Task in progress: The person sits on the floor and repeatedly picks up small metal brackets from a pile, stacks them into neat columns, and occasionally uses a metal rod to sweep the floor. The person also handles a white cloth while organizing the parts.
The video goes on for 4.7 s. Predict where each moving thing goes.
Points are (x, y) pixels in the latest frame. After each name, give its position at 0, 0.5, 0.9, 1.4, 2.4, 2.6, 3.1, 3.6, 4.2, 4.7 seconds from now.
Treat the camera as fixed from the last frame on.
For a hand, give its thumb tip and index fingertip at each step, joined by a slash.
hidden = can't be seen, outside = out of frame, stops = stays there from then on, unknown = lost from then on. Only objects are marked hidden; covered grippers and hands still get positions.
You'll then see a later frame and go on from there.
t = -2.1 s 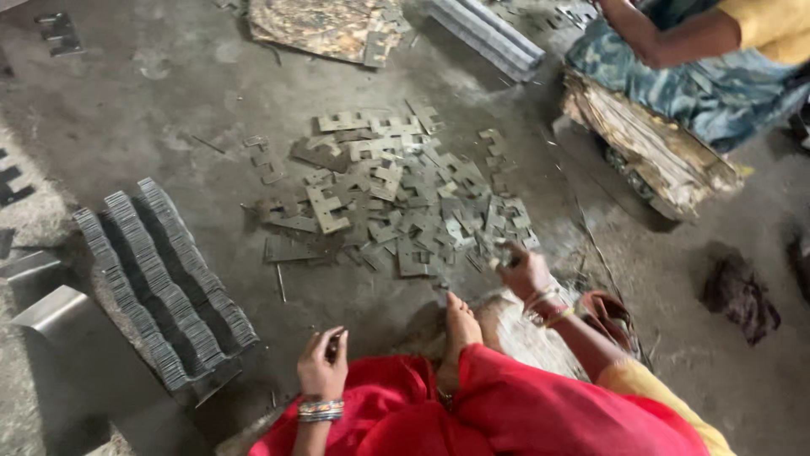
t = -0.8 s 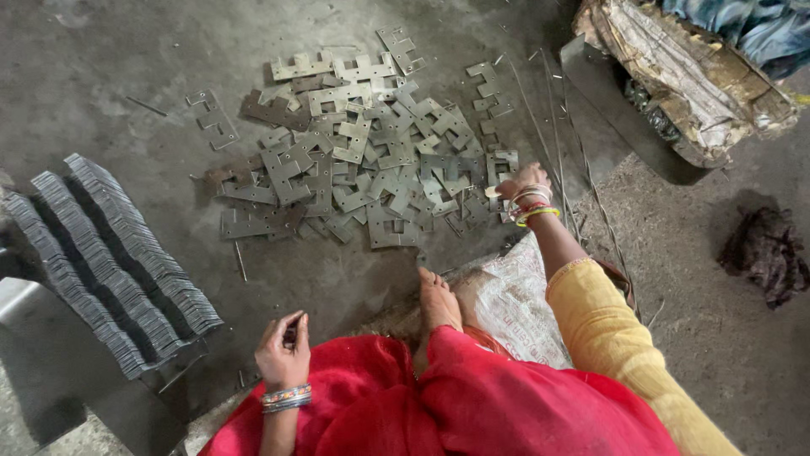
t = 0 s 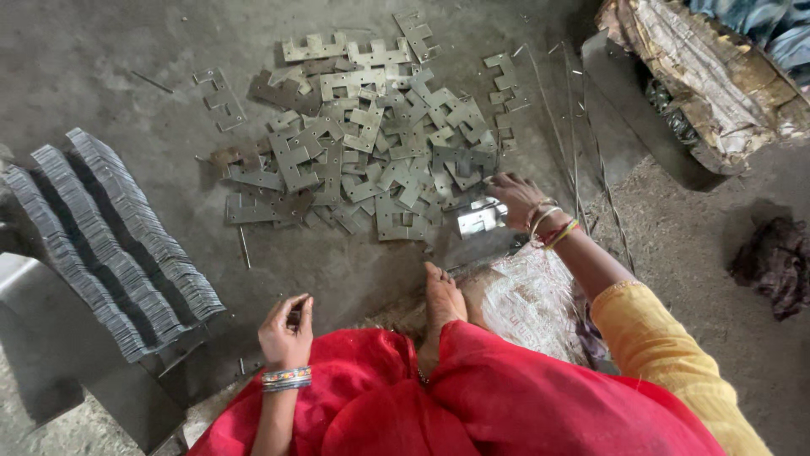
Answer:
small bunch of E-shaped metal plates: (481, 218) (483, 229) (496, 196) (493, 114) (486, 117) (482, 121) (502, 164) (522, 194) hidden hidden
left hand: (308, 298)/(304, 296) (308, 301)/(303, 298) (308, 302)/(303, 300) (302, 302)/(298, 299) (296, 308)/(292, 306) (295, 310)/(291, 307) (296, 316)/(290, 313) (318, 339)/(313, 338) (322, 280)/(316, 277) (302, 285)/(299, 285)
right hand: (503, 221)/(484, 193) (505, 230)/(490, 199) (518, 208)/(511, 187) (502, 141)/(522, 134) (502, 138)/(515, 130) (494, 143)/(512, 127) (513, 178)/(522, 165) (505, 176)/(521, 164) (179, 256)/(159, 226) (147, 429)/(118, 417)

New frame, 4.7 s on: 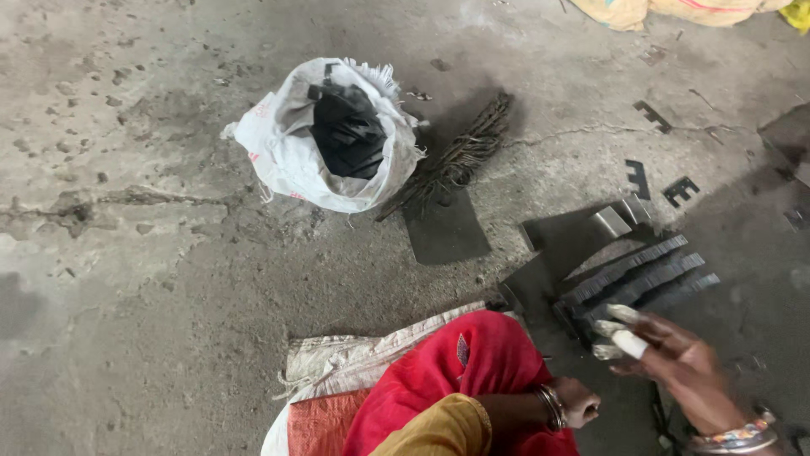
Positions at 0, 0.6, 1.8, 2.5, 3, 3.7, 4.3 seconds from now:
stack of E-shaped metal plates: hidden hidden outside outside (620, 444) (623, 451) outside
left hand: (603, 419)/(597, 412) (582, 431)/(578, 426) (675, 447)/outside (639, 417)/(641, 448) (637, 415)/(638, 445) (638, 424)/(639, 455) (639, 429)/outside
right hand: (636, 345)/(624, 317) outside outside outside outside outside outside

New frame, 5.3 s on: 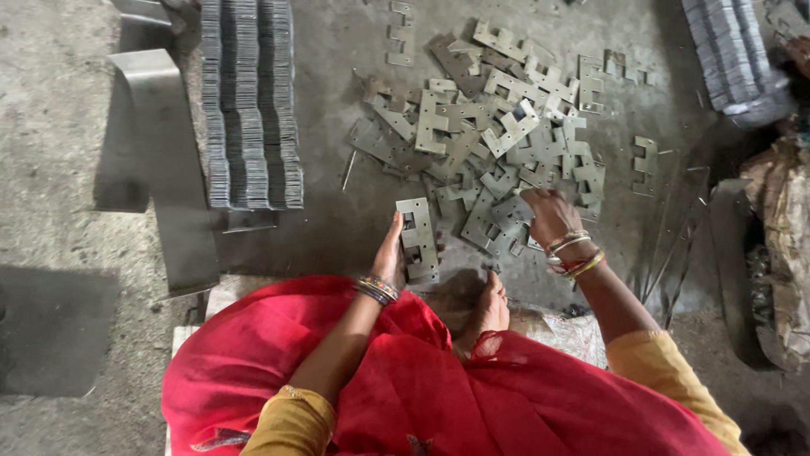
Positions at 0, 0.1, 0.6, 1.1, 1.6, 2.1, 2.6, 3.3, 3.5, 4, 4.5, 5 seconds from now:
left hand: (394, 213)/(427, 216) (393, 212)/(427, 215) (385, 212)/(422, 218) (378, 212)/(424, 223) (383, 213)/(420, 217) (372, 214)/(420, 218) (373, 214)/(423, 222) (385, 214)/(429, 225) (385, 218)/(387, 211) (391, 215)/(414, 213) (389, 221)/(393, 213) (395, 210)/(425, 211)
right hand: (540, 221)/(523, 195) (541, 213)/(517, 189) (525, 208)/(521, 203) (462, 217)/(501, 206) (508, 233)/(519, 219) (535, 204)/(534, 169) (540, 212)/(549, 198) (509, 217)/(519, 178) (546, 219)/(565, 199) (548, 224)/(550, 207) (515, 225)/(547, 212) (465, 240)/(486, 211)

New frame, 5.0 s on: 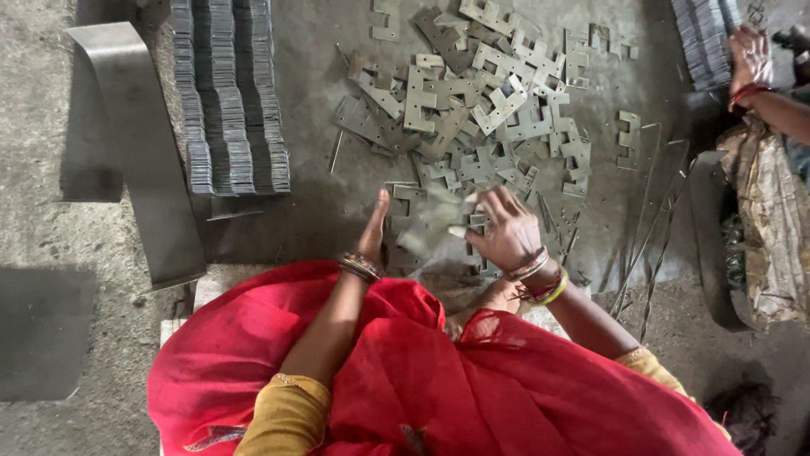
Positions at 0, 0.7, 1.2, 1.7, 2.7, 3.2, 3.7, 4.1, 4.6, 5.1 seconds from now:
stack of E-shaped metal plates: (406, 231) (399, 236) (395, 233) (399, 234) (395, 244) (395, 243) (406, 239) (404, 237) (408, 233) (371, 229)
left hand: (383, 197)/(413, 199) (390, 211)/(396, 209) (381, 205)/(400, 212) (387, 208)/(411, 219) (373, 209)/(407, 223) (371, 208)/(406, 222) (380, 208)/(394, 200) (397, 227)/(405, 222) (404, 230)/(407, 219) (375, 224)/(391, 208)
right hand: (458, 229)/(479, 199) (482, 221)/(479, 201) (493, 228)/(504, 204) (495, 181)/(482, 152) (515, 196)/(512, 175) (509, 193)/(505, 175) (495, 203)/(487, 178) (521, 209)/(531, 185) (510, 209)/(513, 189) (468, 198)/(462, 185)

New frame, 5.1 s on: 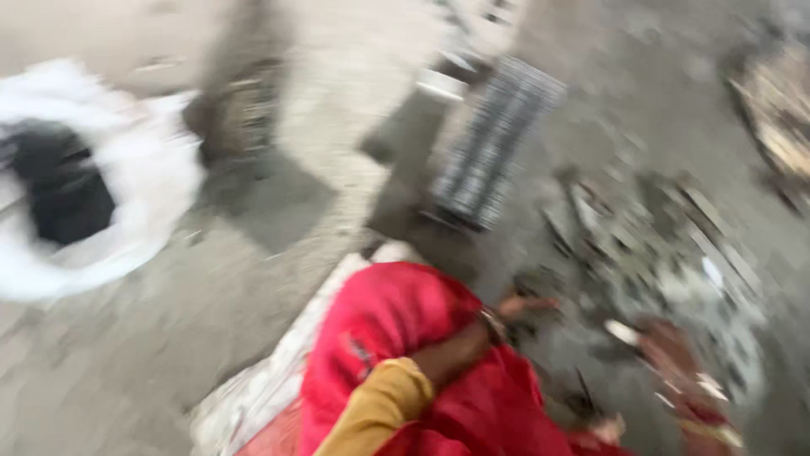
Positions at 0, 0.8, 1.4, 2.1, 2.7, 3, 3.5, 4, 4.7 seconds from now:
stack of E-shaped metal plates: (532, 301) (522, 267) (533, 289) (517, 268) (483, 216) (472, 200) (473, 197) (486, 205) (490, 217)
left hand: (541, 299)/(558, 301) (526, 293)/(519, 258) (506, 285)/(524, 277) (510, 222)/(518, 222) (431, 183)/(430, 174) (447, 178)/(448, 168) (463, 173)/(456, 165) (477, 181)/(465, 160) (469, 179)/(464, 167)
right hand: (637, 341)/(637, 328) (586, 280)/(585, 259) (516, 296)/(543, 271) (520, 290)/(537, 266) (493, 246)/(510, 219) (476, 219)/(498, 188) (482, 218)/(498, 188) (485, 226)/(505, 195) (490, 223)/(530, 222)

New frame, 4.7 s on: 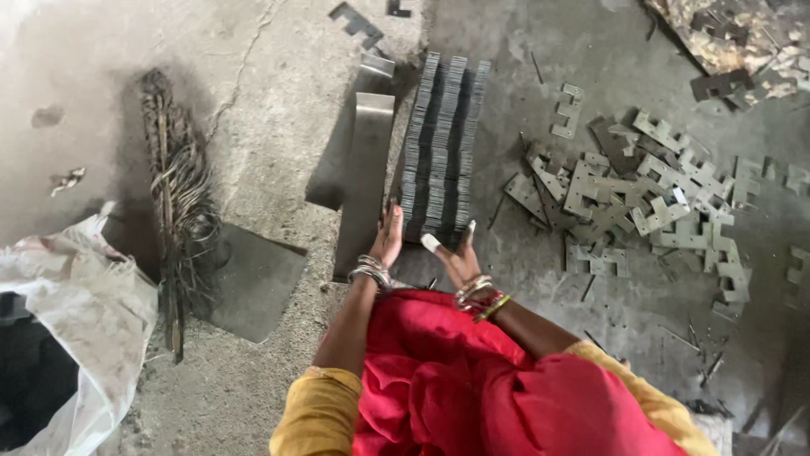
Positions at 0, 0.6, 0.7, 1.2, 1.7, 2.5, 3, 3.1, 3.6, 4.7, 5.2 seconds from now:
thin stack of E-shaped metal plates: hidden hidden hidden hidden hidden (540, 261) (496, 256) (492, 260) (469, 271) (485, 285) (479, 261)
left hand: (395, 210)/(391, 199) (455, 227)/(441, 202) (496, 230)/(487, 205) (550, 179)/(565, 157) (549, 239)/(554, 225) (534, 228)/(531, 227) (490, 239)/(490, 237) (493, 248)/(490, 241) (469, 253)/(467, 246) (486, 268)/(475, 251) (491, 268)/(477, 250)
right hand: (431, 241)/(470, 219) (534, 247)/(549, 235) (573, 233)/(588, 221) (576, 201)/(601, 181) (583, 272)/(600, 246) (605, 263)/(603, 235) (566, 253)/(566, 238) (539, 251)/(551, 234) (542, 256)/(533, 237) (562, 228)/(559, 207) (480, 210)/(477, 183)

